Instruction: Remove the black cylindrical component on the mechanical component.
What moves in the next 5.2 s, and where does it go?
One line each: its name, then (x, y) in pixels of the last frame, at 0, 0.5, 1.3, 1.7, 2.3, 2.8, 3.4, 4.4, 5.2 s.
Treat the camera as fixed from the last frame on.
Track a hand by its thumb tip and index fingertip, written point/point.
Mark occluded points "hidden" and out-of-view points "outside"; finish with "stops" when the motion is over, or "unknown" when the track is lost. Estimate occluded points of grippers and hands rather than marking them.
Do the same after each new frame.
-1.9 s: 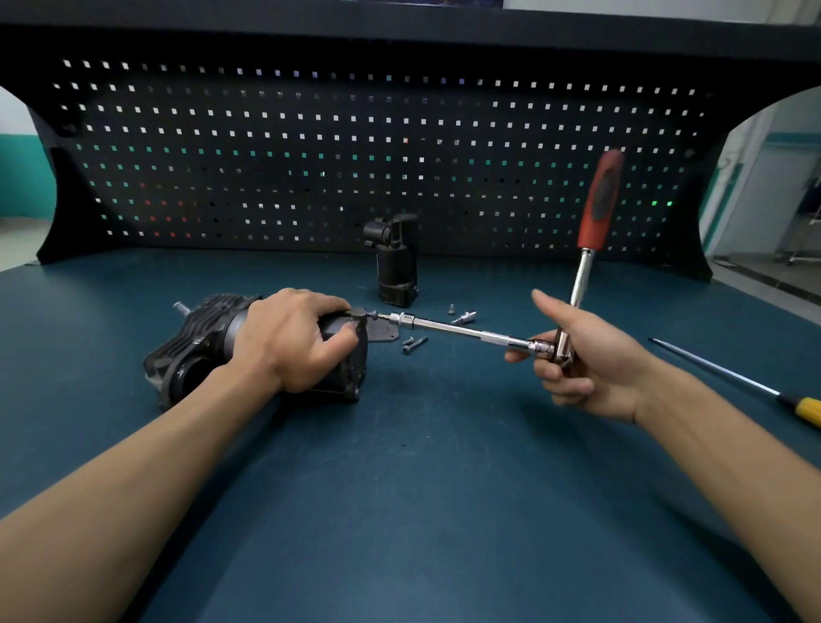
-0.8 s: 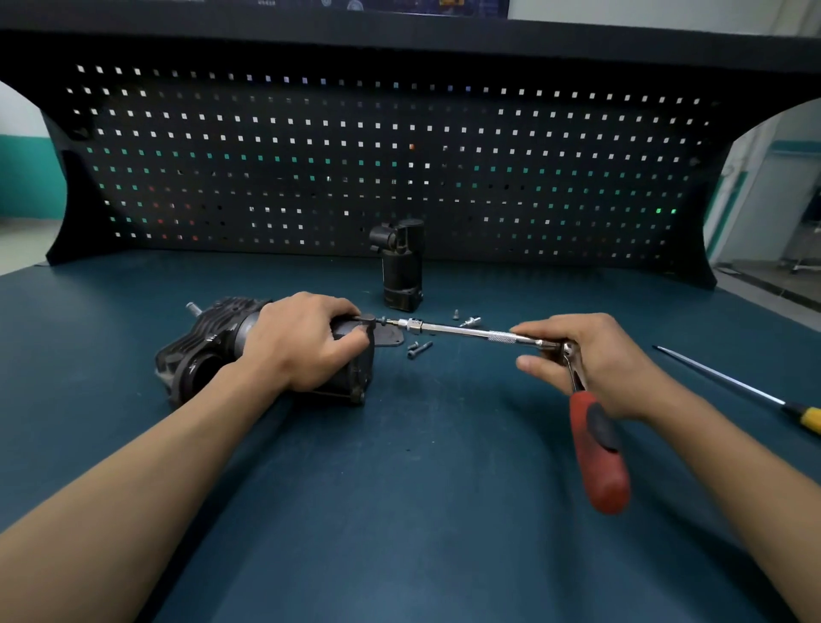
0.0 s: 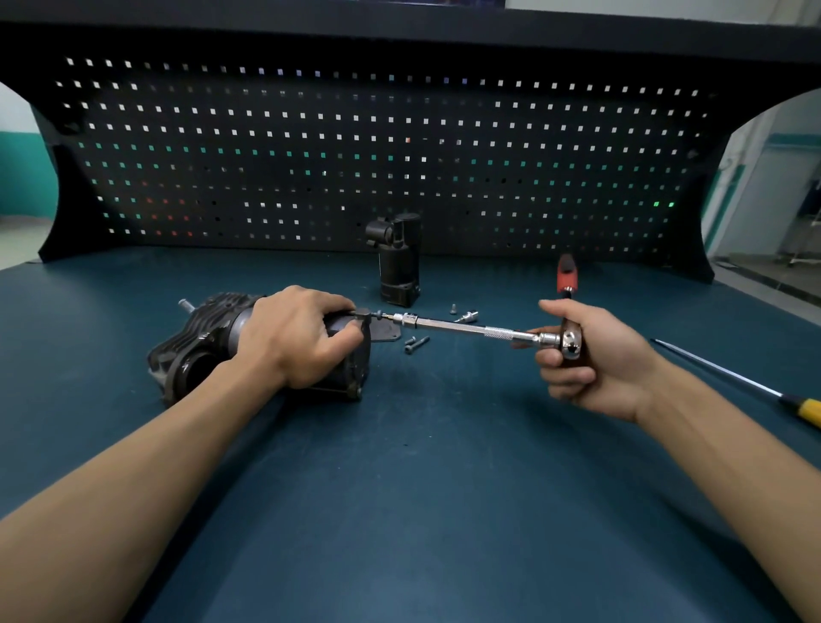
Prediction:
red-handled ratchet wrench with extension: (568, 342) (565, 364) (570, 332) (568, 351) (565, 354) (571, 324) (570, 357) (568, 334) (567, 358)
right hand: (534, 304)/(515, 346) (517, 343)/(508, 343) (511, 312)/(508, 325) (537, 301)/(518, 341) (521, 327)/(528, 328) (527, 320)/(512, 319) (537, 296)/(519, 345) (524, 343)/(509, 317) (523, 309)/(506, 363)

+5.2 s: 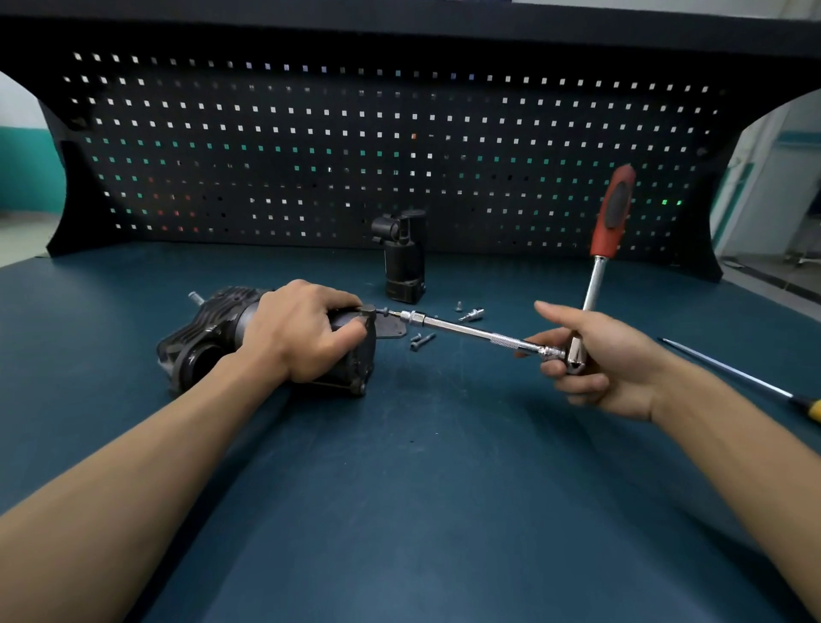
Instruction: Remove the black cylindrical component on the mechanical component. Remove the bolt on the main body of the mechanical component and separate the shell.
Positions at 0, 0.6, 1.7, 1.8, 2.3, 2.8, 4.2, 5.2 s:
red-handled ratchet wrench with extension: (575, 356) (573, 363) (565, 338) (571, 348) (575, 346) (577, 331) (559, 364) (554, 362)
long thin bolt: (373, 311) (372, 311) (372, 310) (372, 310) (371, 310) (371, 311) (299, 302) (303, 305)
left hand: (361, 317)/(368, 306) (360, 317)/(366, 306) (361, 315)/(360, 310) (361, 317)/(360, 311) (361, 317)/(360, 309) (362, 313)/(359, 305) (373, 319)/(390, 304) (390, 310)/(398, 308)
right hand: (530, 307)/(513, 361) (524, 340)/(532, 355) (539, 282)/(535, 339) (543, 279)/(523, 345) (532, 315)/(523, 352) (532, 334)/(515, 308) (537, 336)/(524, 343) (529, 336)/(518, 345)

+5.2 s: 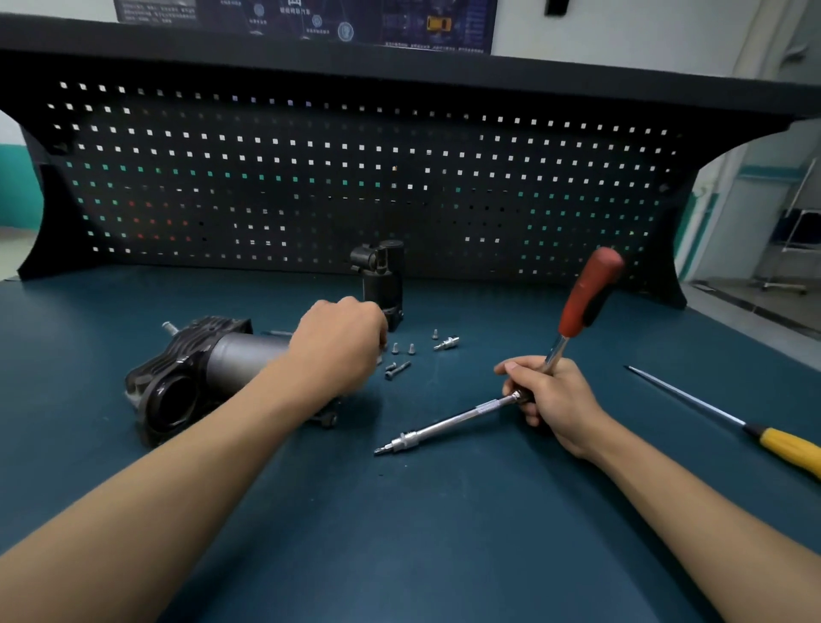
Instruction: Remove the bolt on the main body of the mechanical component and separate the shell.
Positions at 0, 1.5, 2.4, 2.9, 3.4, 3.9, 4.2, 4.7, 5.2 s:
red-handled ratchet wrench with extension: (529, 392) (565, 391) (560, 384) (564, 387) (556, 383) (547, 375) (547, 375) (542, 382) (544, 384)
compressor body with grey cylinder and black finned head: (228, 372) (228, 372) (243, 366) (266, 400) (247, 385) (257, 370) stops
long thin bolt: (285, 334) (466, 355) stops
left hand: (370, 340)/(378, 338) (352, 383)/(349, 312) (364, 360)/(340, 356) (406, 379)/(353, 380) (387, 441)/(387, 359) (395, 411)/(391, 347) (401, 390)/(390, 341) stops
right hand: (506, 366)/(494, 375) (542, 360)/(533, 373) (537, 355)/(528, 370) (542, 356)/(533, 371) (544, 344)/(553, 369) (542, 333)/(548, 357) (543, 334)/(548, 356) (534, 346)/(545, 364) (535, 348)/(546, 367)

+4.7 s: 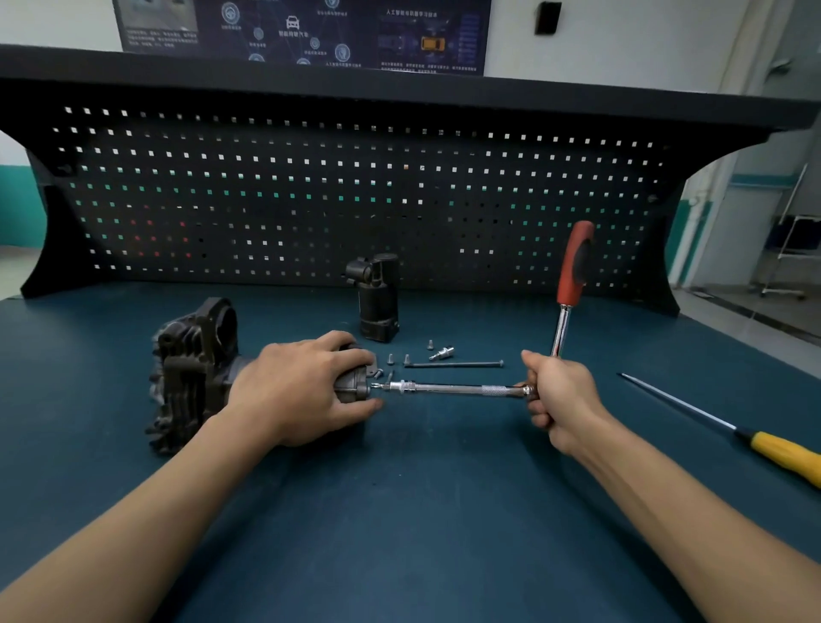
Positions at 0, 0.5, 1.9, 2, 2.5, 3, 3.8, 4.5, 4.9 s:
red-handled ratchet wrench with extension: (530, 390) (533, 393) (535, 396) (534, 393) (536, 391) (541, 400) (524, 405) (539, 386) (516, 401)
compressor body with grey cylinder and black finned head: (249, 383) (248, 382) (249, 382) (248, 383) (248, 382) (247, 383) (241, 377) (234, 371) (234, 369)
left hand: (385, 400)/(376, 351) (388, 402)/(380, 350) (388, 402)/(380, 350) (387, 401)/(379, 350) (386, 395)/(380, 351) (385, 394)/(390, 383) (371, 390)/(361, 390) (357, 385)/(355, 379) (358, 381)/(356, 382)
right hand: (522, 355)/(533, 373) (523, 357)/(533, 376) (526, 359)/(537, 377) (527, 357)/(539, 375) (527, 353)/(543, 373) (509, 366)/(539, 389) (491, 374)/(530, 394) (482, 375)/(527, 402) (488, 355)/(494, 395)

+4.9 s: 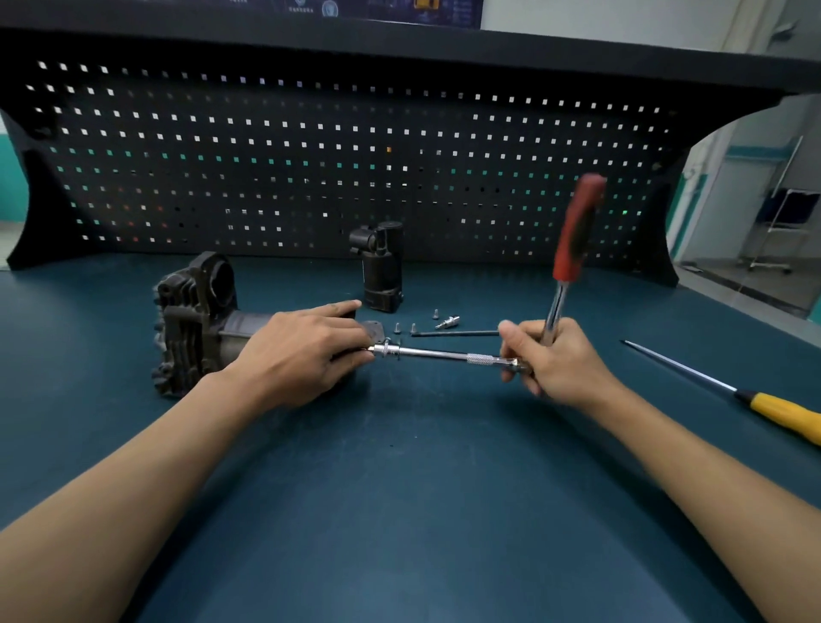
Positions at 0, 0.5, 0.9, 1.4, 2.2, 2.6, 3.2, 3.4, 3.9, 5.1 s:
red-handled ratchet wrench with extension: (526, 365) (541, 371) (537, 377) (541, 348) (534, 378) (538, 407) (535, 388) (531, 384) (527, 381) (518, 373)
long thin bolt: hidden hidden (356, 350) (356, 349) (348, 356) (343, 365) (338, 362) (336, 357) (340, 344) (341, 345)
left hand: (371, 347)/(365, 349) (369, 354)/(371, 348) (372, 359)/(371, 347) (375, 356)/(376, 350) (370, 393)/(378, 338) (367, 383)/(376, 306) (350, 370)/(319, 343) (348, 367)/(316, 342) (347, 351)/(310, 334) (350, 349)/(314, 332)
right hand: (499, 320)/(504, 359) (498, 338)/(496, 358) (492, 361)/(494, 368) (489, 353)/(502, 349) (491, 359)/(466, 365) (500, 412)/(463, 389) (486, 411)/(467, 381) (483, 402)/(470, 379) (480, 359)/(467, 342) (471, 388)/(468, 372)

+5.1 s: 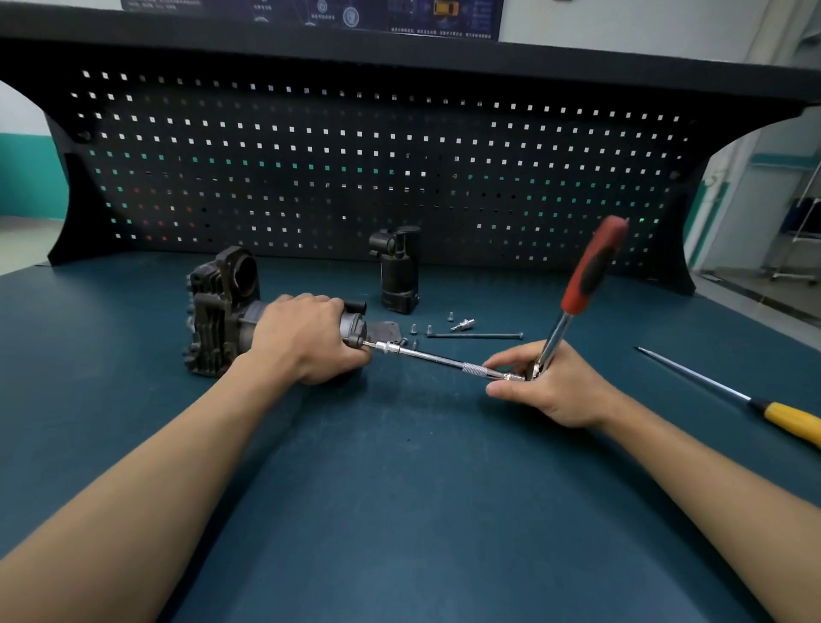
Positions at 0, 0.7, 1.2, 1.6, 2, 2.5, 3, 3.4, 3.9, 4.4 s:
red-handled ratchet wrench with extension: (532, 374) (533, 387) (536, 389) (536, 391) (531, 384) (535, 397) (534, 380) (535, 381) (536, 379) (536, 387)
right hand: (486, 387)/(484, 372) (492, 382)/(480, 374) (490, 373)/(476, 402) (489, 375)/(494, 382) (484, 396)/(476, 374) (496, 369)/(480, 353) (483, 373)/(487, 394) (495, 349)/(474, 391) (486, 388)/(481, 382) (493, 370)/(478, 354)

